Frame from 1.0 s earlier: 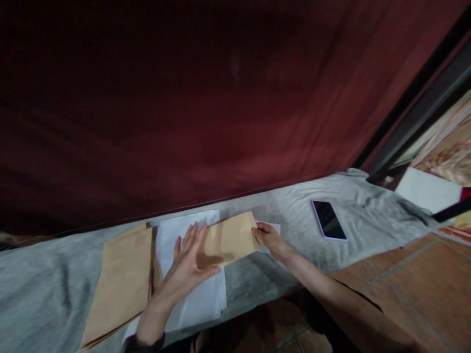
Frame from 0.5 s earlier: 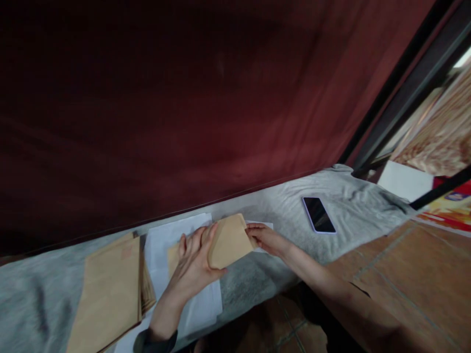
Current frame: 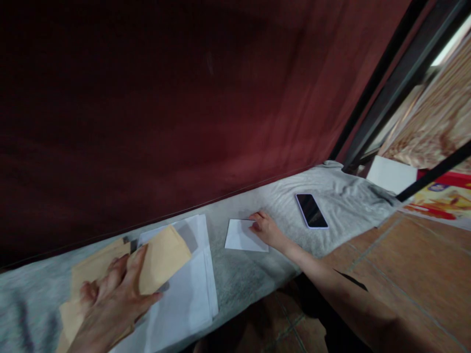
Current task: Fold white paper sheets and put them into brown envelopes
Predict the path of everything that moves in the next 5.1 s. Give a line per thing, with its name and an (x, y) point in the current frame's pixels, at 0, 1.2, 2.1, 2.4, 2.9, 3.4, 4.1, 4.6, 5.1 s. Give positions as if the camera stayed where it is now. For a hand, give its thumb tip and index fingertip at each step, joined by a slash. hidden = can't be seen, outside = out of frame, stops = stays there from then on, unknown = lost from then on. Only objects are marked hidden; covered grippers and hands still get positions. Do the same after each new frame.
folded white paper: (247, 235) (247, 235) (247, 235) (247, 235) (247, 235) (247, 235) (242, 217) (238, 238) (240, 243)
right hand: (251, 229)/(247, 222) (240, 230)/(232, 223) (241, 264)/(238, 242) (249, 264)/(248, 239) (248, 271)/(244, 246) (251, 268)/(251, 243) (250, 232)/(246, 239) (256, 226)/(256, 225) (262, 242)/(258, 241)

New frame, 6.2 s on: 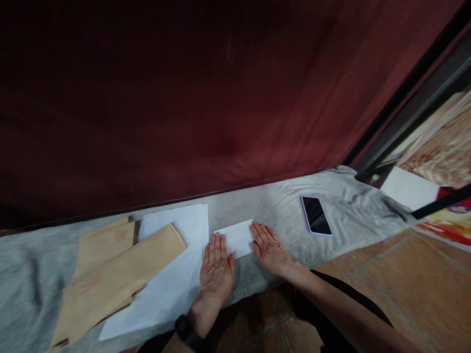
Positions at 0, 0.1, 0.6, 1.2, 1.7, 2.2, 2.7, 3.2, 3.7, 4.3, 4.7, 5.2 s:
folded white paper: (236, 240) (236, 240) (236, 240) (236, 240) (236, 240) (236, 240) (239, 239) (238, 243) (240, 225) (247, 243) (236, 231) (237, 234)
left hand: (229, 256)/(224, 236) (227, 257)/(221, 237) (244, 265)/(243, 242) (233, 261)/(230, 240) (237, 247)/(234, 229) (232, 253)/(227, 233) (224, 239)/(224, 225) (223, 239)/(223, 234) (241, 247)/(244, 247) (229, 230)/(227, 229) (221, 231)/(218, 233) (217, 237)/(217, 237)
right hand: (254, 245)/(251, 228) (257, 244)/(253, 227) (257, 244)/(254, 227) (247, 262)/(246, 238) (246, 246)/(241, 232) (253, 243)/(251, 226) (254, 235)/(254, 226) (255, 235)/(254, 226) (250, 219)/(245, 221) (246, 230)/(243, 228) (237, 244)/(234, 225) (239, 273)/(243, 242)

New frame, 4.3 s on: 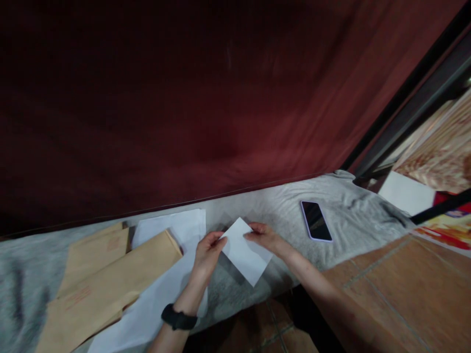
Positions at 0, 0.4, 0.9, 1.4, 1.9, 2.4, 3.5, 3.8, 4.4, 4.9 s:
folded white paper: (247, 251) (235, 238) (235, 241) (236, 238) (241, 230) (238, 241) stops
left hand: (227, 237)/(225, 235) (219, 238)/(216, 240) (215, 244)/(215, 244) (222, 237)/(218, 240) (238, 244)/(234, 235) (226, 248)/(226, 238) (251, 277)/(242, 251) (248, 283)/(236, 254) (236, 262)/(234, 243) (239, 258)/(228, 238)
right hand: (245, 236)/(242, 234) (236, 252)/(233, 231) (237, 282)/(242, 250) (246, 265)/(245, 241) (252, 232)/(245, 237) (252, 238)/(254, 240) (248, 268)/(243, 248) (255, 262)/(253, 241) (241, 249)/(236, 235) (245, 241)/(244, 224)

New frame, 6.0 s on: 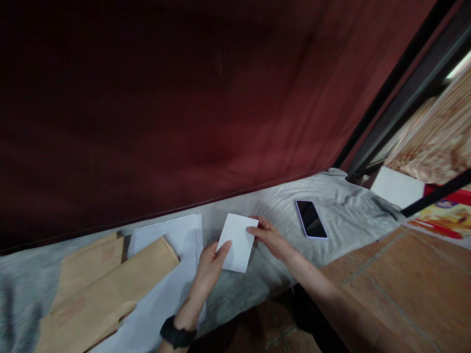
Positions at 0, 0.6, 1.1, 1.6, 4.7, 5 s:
brown envelope: (118, 284) (118, 284) (118, 284) (121, 285) (212, 260) (189, 256)
left hand: (232, 242)/(233, 247) (226, 245)/(227, 249) (223, 248)/(223, 244) (165, 279)/(149, 250) (214, 273)/(230, 243) (197, 267)/(199, 232)
right hand: (248, 229)/(246, 224) (249, 229)/(247, 228) (250, 230)/(248, 230) (254, 232)/(252, 234) (236, 267)/(229, 257) (253, 224)/(252, 222)

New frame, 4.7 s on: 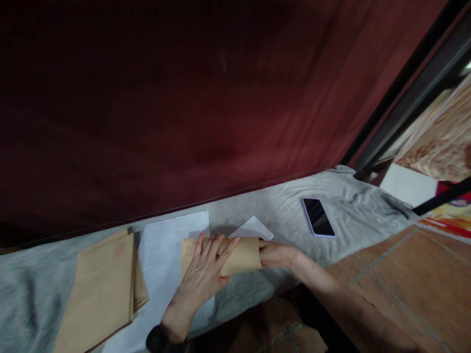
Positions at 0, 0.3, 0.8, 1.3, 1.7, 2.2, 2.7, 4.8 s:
brown envelope: (221, 256) (198, 252) (199, 256) (197, 251) (193, 247) (194, 243) (199, 245) (221, 242)
folded white paper: (249, 235) (249, 235) (247, 243) (251, 216) (249, 222) (253, 216) (253, 224) (250, 225)
left hand: (222, 269)/(238, 240) (205, 263)/(207, 228) (204, 271)/(203, 231) (204, 267)/(200, 228) (201, 260)/(197, 225) (201, 256)/(198, 224) (203, 259)/(203, 226) (220, 257)/(223, 227)
right hand: (243, 263)/(236, 254) (259, 222)/(258, 219) (259, 237)/(260, 234) (266, 211)/(267, 213) (263, 215)/(268, 219) (266, 212)/(265, 218) (266, 218)/(265, 222) (246, 236)/(245, 244)

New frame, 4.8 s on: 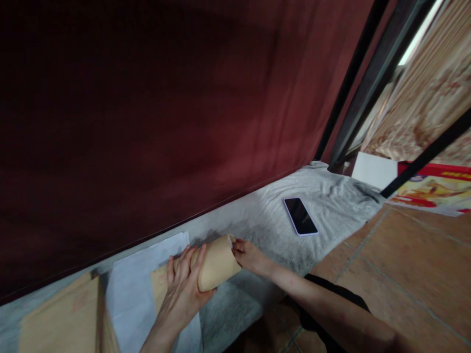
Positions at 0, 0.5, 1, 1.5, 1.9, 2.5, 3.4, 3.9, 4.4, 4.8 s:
brown envelope: (197, 271) (197, 270) (198, 268) (199, 269) (201, 264) (204, 242) (219, 247) (225, 256) stops
left hand: (206, 283)/(204, 248) (207, 281)/(203, 248) (208, 280)/(203, 248) (208, 283)/(205, 249) (212, 281)/(205, 248) (228, 261)/(224, 261) (227, 276)/(226, 273) (224, 281)/(216, 282) (210, 282)/(210, 279) (220, 250)/(220, 237)
right hand: (231, 252)/(231, 262) (233, 252)/(233, 256) (229, 251)/(230, 244) (227, 253)/(230, 253) (229, 249)/(233, 249) (232, 247)/(234, 246) (245, 249)/(244, 249) (242, 252)/(235, 246) (225, 273)/(220, 251) (225, 271)/(220, 251)

